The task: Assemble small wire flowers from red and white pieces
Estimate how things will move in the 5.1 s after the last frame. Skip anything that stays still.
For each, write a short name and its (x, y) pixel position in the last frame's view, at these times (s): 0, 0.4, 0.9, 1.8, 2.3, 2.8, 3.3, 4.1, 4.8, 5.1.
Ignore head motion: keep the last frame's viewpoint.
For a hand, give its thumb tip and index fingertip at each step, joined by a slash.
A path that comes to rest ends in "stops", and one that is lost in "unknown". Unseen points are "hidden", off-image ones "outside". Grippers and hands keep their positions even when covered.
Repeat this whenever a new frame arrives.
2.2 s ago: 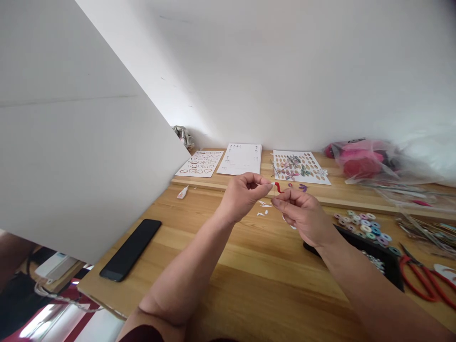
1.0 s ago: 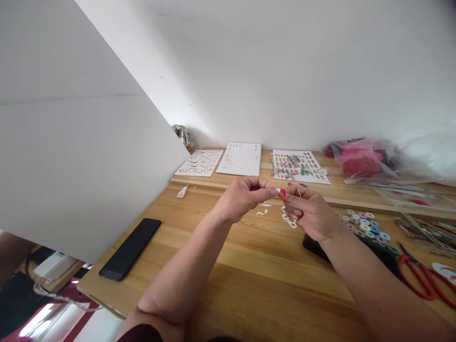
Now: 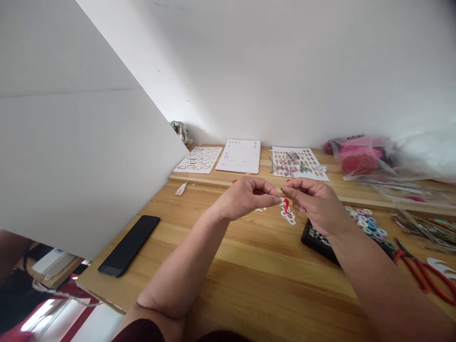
small red thread-wrapped petal on wire: (286, 203) (278, 182) (283, 204) (280, 231) (287, 254) (288, 244) (280, 231) (292, 256) (278, 232) (290, 258)
left hand: (285, 199)/(277, 200) (276, 180)/(268, 184) (277, 199)/(272, 203) (278, 228)/(271, 231) (283, 249)/(279, 248) (286, 241)/(278, 241) (274, 228)/(271, 229) (289, 254)/(282, 252) (274, 231)/(271, 231) (283, 252)/(280, 250)
right hand: (281, 188)/(285, 192) (273, 194)/(279, 200) (282, 224)/(283, 228) (280, 247)/(289, 250) (292, 243)/(294, 247) (284, 247)/(293, 248) (275, 251)/(282, 258) (288, 243)/(293, 244) (276, 251)/(283, 255) (289, 243)/(294, 247)

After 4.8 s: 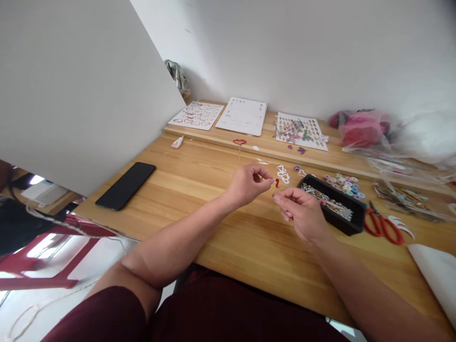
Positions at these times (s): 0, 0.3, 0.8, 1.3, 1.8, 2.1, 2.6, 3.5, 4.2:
small red thread-wrapped petal on wire: (277, 182) (284, 203) (282, 184) (278, 182) (285, 204) (287, 196) (279, 182) (282, 207) (287, 216)
left hand: (273, 182)/(270, 182) (278, 199)/(275, 198) (282, 181)/(273, 185) (273, 180)/(269, 181) (282, 201)/(278, 199) (286, 193)/(279, 194) (275, 180)/(269, 181) (277, 203)/(276, 202) (281, 212)/(281, 210)
right hand: (273, 196)/(278, 201) (286, 191)/(290, 195) (276, 197)/(283, 199) (272, 197)/(275, 202) (286, 191)/(289, 194) (287, 195)/(292, 195) (272, 198)/(277, 201) (287, 196)/(291, 202) (287, 194)/(290, 201)

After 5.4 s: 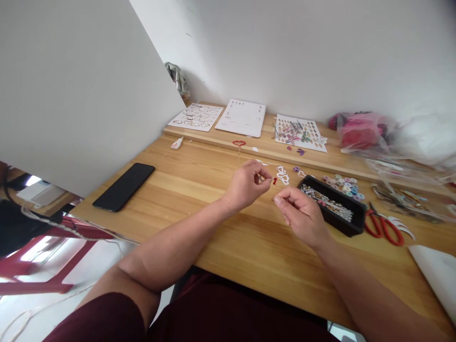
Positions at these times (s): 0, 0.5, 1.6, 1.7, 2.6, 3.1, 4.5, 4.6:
small red thread-wrapped petal on wire: (275, 181) (287, 201) (285, 179) (286, 181) (282, 177) (281, 202) (280, 182) (281, 183)
left hand: (268, 179)/(269, 181) (283, 198)/(279, 198) (283, 177)/(276, 181) (285, 178)/(277, 182) (278, 176)/(273, 178) (277, 197)/(274, 197) (278, 181)/(272, 183) (279, 181)/(273, 183)
right hand: (275, 198)/(278, 207) (290, 185)/(290, 190) (287, 191)/(291, 175) (286, 191)/(288, 178) (276, 194)/(276, 198) (291, 190)/(289, 193) (274, 197)/(275, 202) (274, 197)/(276, 202)

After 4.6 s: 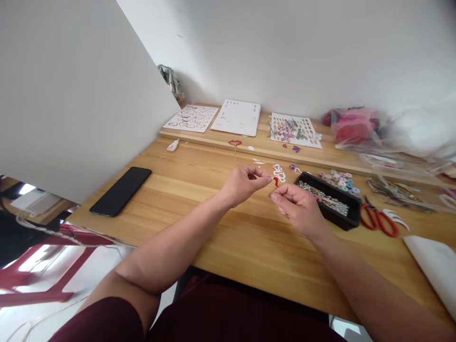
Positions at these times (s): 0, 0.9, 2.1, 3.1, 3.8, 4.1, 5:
small red thread-wrapped petal on wire: (276, 181) (284, 200) (283, 192) (284, 196) (275, 191) (286, 203) (273, 182)
left hand: (274, 179)/(268, 181) (282, 197)/(276, 197) (283, 190)/(275, 191) (283, 194)/(275, 193) (271, 188)/(269, 189) (283, 200)/(278, 198) (269, 180)/(266, 181)
right hand: (271, 194)/(273, 200) (280, 188)/(283, 191) (283, 193)/(287, 192) (284, 192)/(287, 193) (276, 193)/(280, 200) (283, 188)/(288, 192) (271, 195)/(274, 202)

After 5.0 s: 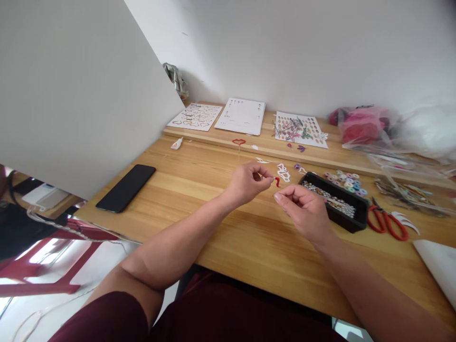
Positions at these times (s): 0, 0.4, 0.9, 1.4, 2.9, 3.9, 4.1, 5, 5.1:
small red thread-wrapped petal on wire: (278, 181) (288, 203) (289, 195) (278, 179) (282, 198) (278, 180) (277, 182) (289, 187) (289, 184)
left hand: (273, 179)/(270, 180) (284, 199)/(280, 198) (288, 194)/(281, 193) (275, 177)/(270, 178) (276, 195)/(274, 195) (275, 179)/(271, 180) (271, 181)/(270, 182) (286, 185)/(280, 185) (287, 182)/(280, 183)
right hand: (275, 194)/(278, 201) (287, 188)/(290, 193) (286, 194)/(290, 195) (275, 194)/(280, 200) (285, 191)/(289, 199) (274, 195)/(278, 199) (275, 195)/(280, 201) (280, 194)/(286, 196) (277, 195)/(283, 195)

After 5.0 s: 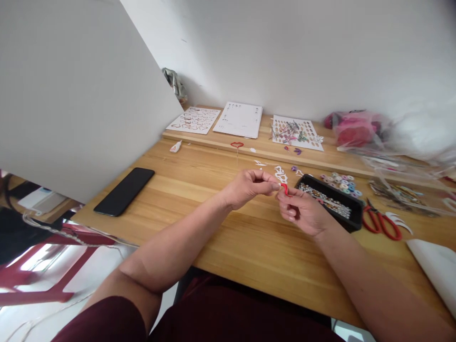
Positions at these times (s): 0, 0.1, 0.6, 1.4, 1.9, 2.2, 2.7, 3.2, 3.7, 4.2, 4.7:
small red thread-wrapped petal on wire: (286, 189) (286, 186) (284, 185) (281, 183) (276, 188) (282, 205) (283, 188) (277, 194) (283, 205) (285, 199) (273, 181)
left hand: (283, 187)/(277, 187) (284, 185)/(278, 186) (282, 182)/(275, 185) (280, 180)/(274, 183) (272, 186)/(269, 187) (277, 200)/(275, 199) (282, 185)/(274, 187) (275, 191)/(270, 192) (280, 202)/(276, 201) (284, 196)/(278, 197) (271, 180)/(266, 182)
right hand: (278, 196)/(284, 198) (275, 197)/(281, 197) (273, 195)/(275, 194) (275, 192)/(277, 193) (279, 194)/(280, 197) (285, 190)/(285, 191) (279, 195)/(284, 196) (281, 191)/(283, 197) (284, 189)/(284, 192) (283, 196)/(285, 195) (272, 197)/(277, 203)

